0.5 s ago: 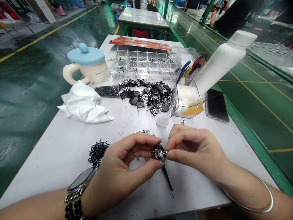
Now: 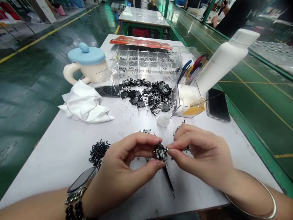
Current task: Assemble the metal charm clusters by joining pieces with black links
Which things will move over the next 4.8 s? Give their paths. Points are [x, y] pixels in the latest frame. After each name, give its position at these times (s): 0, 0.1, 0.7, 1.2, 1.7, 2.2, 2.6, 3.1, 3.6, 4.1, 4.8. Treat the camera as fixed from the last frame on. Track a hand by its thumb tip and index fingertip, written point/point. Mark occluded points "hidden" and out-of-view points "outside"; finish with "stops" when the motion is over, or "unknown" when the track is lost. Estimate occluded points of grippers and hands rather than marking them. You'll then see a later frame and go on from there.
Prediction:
left hand: [160, 163]/[161, 145] [161, 164]/[162, 144] [160, 163]/[161, 146] [161, 165]/[161, 146] [164, 161]/[157, 143] [163, 160]/[156, 144] [159, 161]/[157, 144] [156, 164]/[157, 147] [163, 162]/[157, 145] [165, 167]/[158, 148] [165, 168]/[160, 152]
right hand: [170, 150]/[172, 154] [170, 150]/[172, 153] [170, 154]/[170, 157] [166, 154]/[167, 155] [163, 148]/[163, 151] [165, 150]/[163, 151] [167, 154]/[163, 155] [167, 157]/[164, 158] [169, 150]/[165, 153] [170, 153]/[166, 154] [170, 156]/[168, 158]

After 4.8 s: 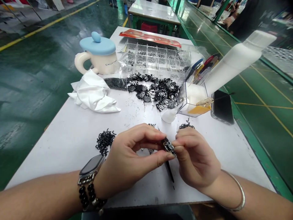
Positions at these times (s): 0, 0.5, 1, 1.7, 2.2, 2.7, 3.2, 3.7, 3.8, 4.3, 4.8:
black and silver metal charm cluster: [168, 147] [169, 148] [166, 146] [169, 139] [169, 143] [166, 143] [162, 139] [159, 135] [160, 136] [161, 137] [158, 142]
black tweezers: [168, 167] [168, 167] [168, 167] [168, 167] [168, 167] [168, 167] [173, 160] [219, 145] hidden [217, 149] [211, 164]
left hand: [171, 157]/[168, 142] [169, 156]/[169, 142] [167, 156]/[167, 142] [165, 149]/[173, 131] [169, 151]/[175, 133] [165, 153]/[158, 142] [164, 145]/[148, 134] [161, 142]/[143, 137] [162, 143]/[144, 140] [164, 144]/[157, 136] [160, 142]/[167, 135]
right hand: [175, 147]/[174, 148] [180, 153]/[173, 150] [179, 156]/[169, 148] [180, 154]/[174, 146] [189, 162]/[175, 156] [180, 138]/[173, 142] [166, 149]/[170, 153] [194, 148]/[200, 152] [187, 150]/[191, 150] [180, 146]/[184, 155] [180, 156]/[184, 166]

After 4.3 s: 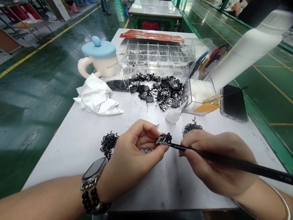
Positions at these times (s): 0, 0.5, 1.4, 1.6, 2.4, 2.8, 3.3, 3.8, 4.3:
black and silver metal charm cluster: [164, 140] [162, 145] [166, 142] [165, 141] [168, 142] [175, 159] [178, 161] [177, 155] [175, 156]
black tweezers: [229, 161] [221, 181] [202, 185] [215, 185] [221, 170] [225, 161] [228, 163] [224, 163] [218, 158]
left hand: [168, 148]/[160, 139] [164, 145]/[172, 137] [166, 148]/[171, 137] [167, 146]/[170, 137] [174, 151]/[170, 136] [175, 170]/[171, 136] [177, 168]/[174, 141] [175, 150]/[179, 151] [174, 154]/[173, 149]
right hand: [185, 150]/[190, 160] [186, 161]/[190, 174] [183, 163]/[192, 190] [183, 160]/[188, 180] unknown

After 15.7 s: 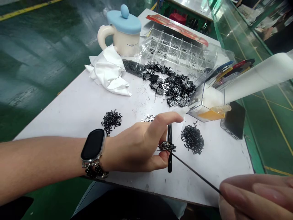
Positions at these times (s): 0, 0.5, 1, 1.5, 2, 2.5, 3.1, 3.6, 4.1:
black and silver metal charm cluster: [167, 147] [172, 144] [176, 140] [178, 146] [177, 145] [178, 148] [179, 148] [178, 155] [177, 153]
left hand: [162, 149]/[185, 122] [162, 145]/[182, 124] [182, 138]/[173, 115] [182, 142]/[175, 118] [179, 142]/[175, 121] [179, 144]/[176, 124] [182, 142]/[181, 126] [179, 154]/[181, 128] [182, 154]/[177, 133]

